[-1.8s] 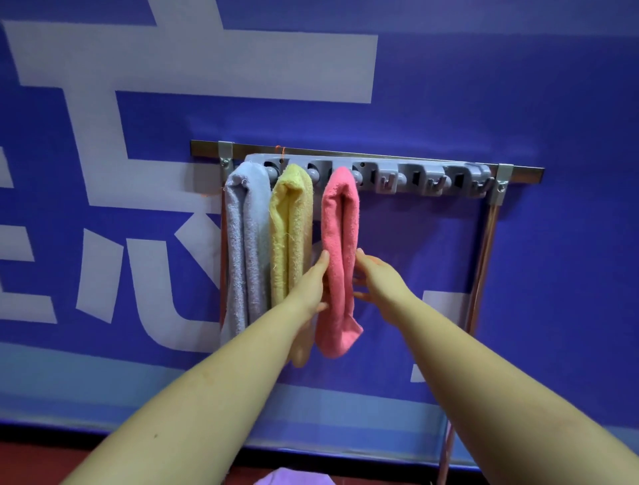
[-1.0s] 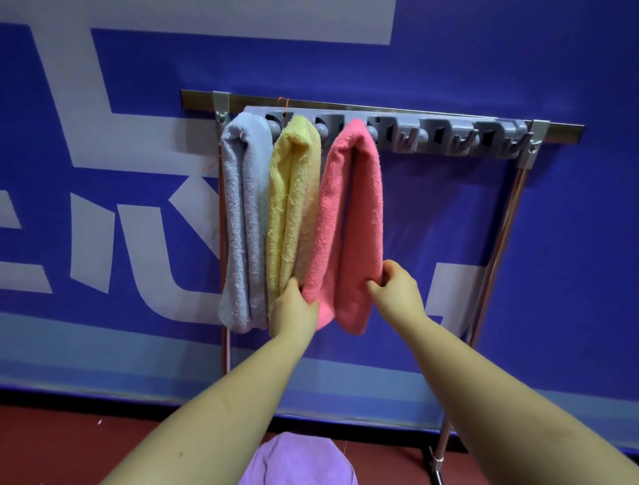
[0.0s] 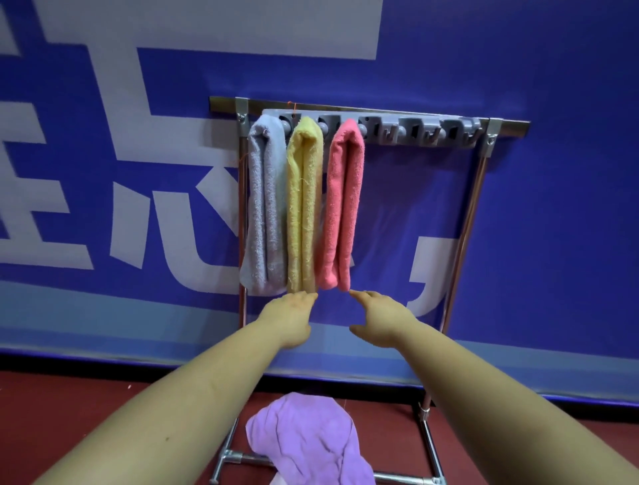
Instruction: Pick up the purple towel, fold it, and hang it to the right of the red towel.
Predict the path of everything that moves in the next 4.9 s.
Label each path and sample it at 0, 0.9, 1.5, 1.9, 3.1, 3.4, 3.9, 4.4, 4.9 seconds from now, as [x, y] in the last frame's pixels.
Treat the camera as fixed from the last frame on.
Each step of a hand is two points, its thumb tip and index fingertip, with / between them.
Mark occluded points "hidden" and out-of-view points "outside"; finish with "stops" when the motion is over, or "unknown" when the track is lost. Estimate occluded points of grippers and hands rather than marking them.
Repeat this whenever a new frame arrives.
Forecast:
purple towel: [310, 438] [310, 438] [310, 438] [309, 441] [293, 478] outside [301, 479] [327, 444] [314, 473]
left hand: [308, 321]/[316, 288] [292, 449]/[295, 427] [309, 482]/[308, 471] outside/[308, 481] [320, 420]/[319, 418] [324, 442]/[328, 442] [336, 440]/[332, 437] [299, 420]/[300, 421] [326, 423]/[330, 424]
right hand: [351, 323]/[350, 284] [334, 465]/[332, 431] outside/[326, 475] outside/[326, 483] [329, 434]/[333, 440] [344, 431]/[346, 439] [346, 425]/[346, 429] [389, 395]/[384, 396] [329, 429]/[331, 432]

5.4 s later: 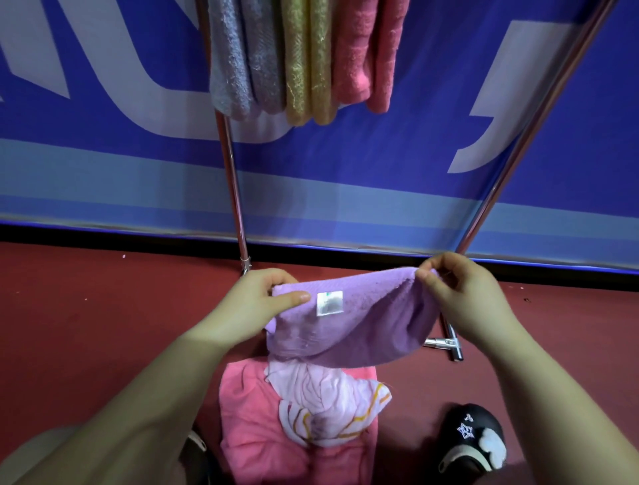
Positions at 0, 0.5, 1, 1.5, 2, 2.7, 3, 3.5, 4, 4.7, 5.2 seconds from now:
purple towel: [351, 320] [339, 326] [332, 327] [322, 328] [322, 339] [311, 306] [310, 302] [313, 312] [349, 237] [409, 341] [369, 433]
left hand: [312, 296]/[302, 300] [316, 287]/[323, 279] [346, 274]/[350, 265] [326, 266]/[334, 258] [331, 286]/[347, 290] [289, 248]/[304, 240] [279, 245]/[294, 237] [263, 256]/[276, 251] outside unknown
right hand: [419, 273]/[419, 278] [395, 281]/[401, 279] [355, 274]/[362, 266] [345, 275]/[330, 256] [337, 315]/[355, 314] [336, 341]/[348, 319] [347, 315]/[351, 303] [383, 287]/[375, 292] outside unknown

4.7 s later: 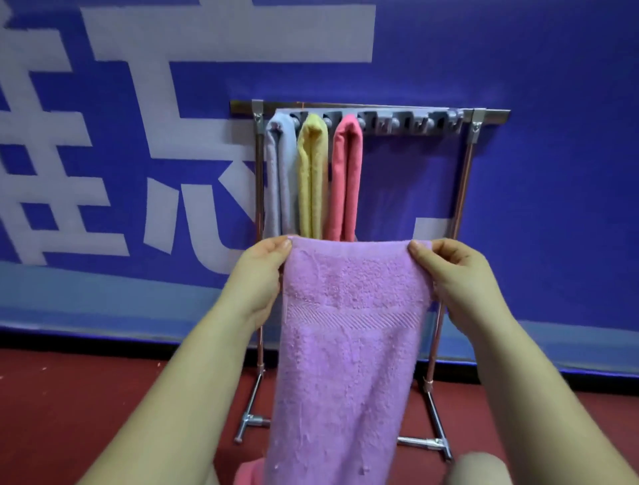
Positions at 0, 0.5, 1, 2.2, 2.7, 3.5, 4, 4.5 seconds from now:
purple towel: [344, 360] [339, 427] [327, 430] [346, 314] [335, 368] [356, 356] [326, 384] [315, 346]
left hand: [288, 242]/[308, 242] [300, 343]/[312, 342] [325, 352]/[330, 342] [340, 290]/[351, 285] [326, 258]/[342, 254] [330, 302]/[355, 314] [331, 291]/[341, 293] [334, 284]/[338, 289]
right hand: [410, 240]/[413, 256] [379, 332]/[384, 348] [329, 352]/[325, 351] [349, 180]/[346, 184] [381, 294]/[328, 323] [372, 263]/[365, 268] [355, 308]/[359, 308] [344, 252]/[332, 269]

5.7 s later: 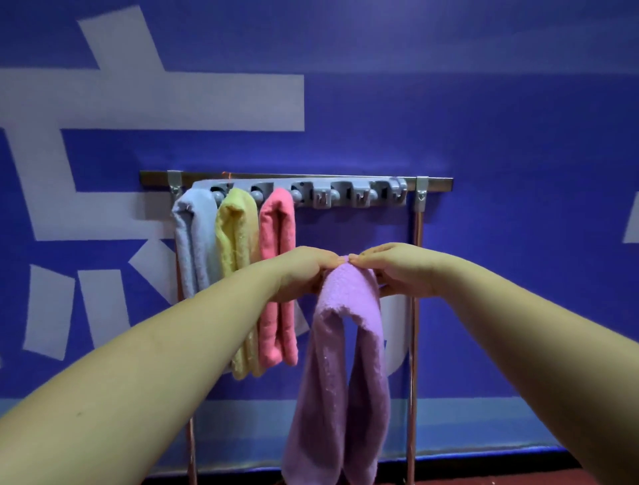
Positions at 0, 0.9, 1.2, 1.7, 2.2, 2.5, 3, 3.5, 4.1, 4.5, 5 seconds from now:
purple towel: [337, 370] [330, 268] [328, 252] [334, 276] [326, 280] [330, 294] [330, 284] [334, 276] [332, 280] [331, 277] [326, 275]
left hand: [346, 267]/[354, 274] [322, 172]/[320, 173] [320, 159]/[322, 161] [321, 172]/[318, 178] [319, 188]/[313, 190] [320, 169]/[328, 164] [316, 207]/[337, 217] [325, 283]/[334, 287] [314, 307]/[308, 307] [317, 335]/[321, 330] [313, 341]/[321, 342]
right hand: [345, 259]/[343, 273] [321, 176]/[335, 181] [321, 155]/[329, 164] [323, 172]/[333, 176] [329, 188]/[332, 185] [340, 177]/[335, 183] [338, 206]/[324, 221] [326, 287]/[325, 280] [351, 313]/[346, 319] [344, 338]/[340, 339] [334, 344]/[331, 351]

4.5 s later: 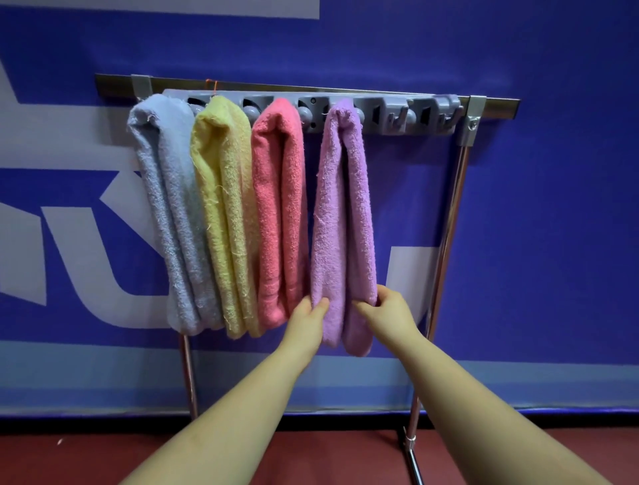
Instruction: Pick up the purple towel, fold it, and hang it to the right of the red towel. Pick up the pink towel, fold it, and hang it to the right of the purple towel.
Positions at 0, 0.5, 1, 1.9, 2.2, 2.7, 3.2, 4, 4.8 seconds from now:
purple towel: [343, 228] [337, 228] [315, 335] stops
left hand: [325, 298]/[331, 291] [321, 305]/[331, 305] [328, 350]/[321, 332] outside outside outside outside outside outside
right hand: [358, 303]/[354, 304] [347, 310]/[342, 319] [335, 347]/[351, 324] outside outside outside outside outside outside

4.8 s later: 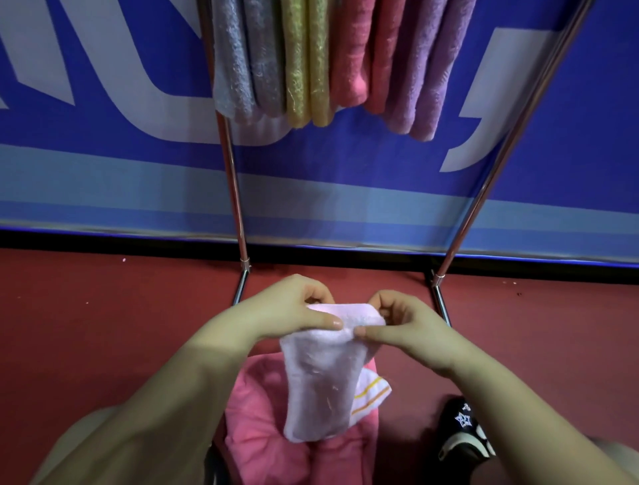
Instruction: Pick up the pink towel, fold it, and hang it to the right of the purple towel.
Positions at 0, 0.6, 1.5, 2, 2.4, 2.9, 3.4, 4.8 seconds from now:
pale pink towel with orange stripes: [327, 372] [319, 338] [327, 365] [326, 345] [343, 349] stops
left hand: [344, 324]/[338, 318] [276, 239]/[277, 238] [346, 311]/[346, 310] [306, 271]/[311, 268] [334, 285]/[333, 268] [353, 290]/[366, 271] [344, 274]/[350, 269] [337, 266]/[348, 269]
right hand: [355, 333]/[368, 324] [370, 340]/[380, 343] [349, 318]/[354, 312] [384, 288]/[398, 306] [373, 282]/[379, 295] [364, 281]/[361, 292] [371, 271]/[375, 277] [355, 318]/[367, 313]

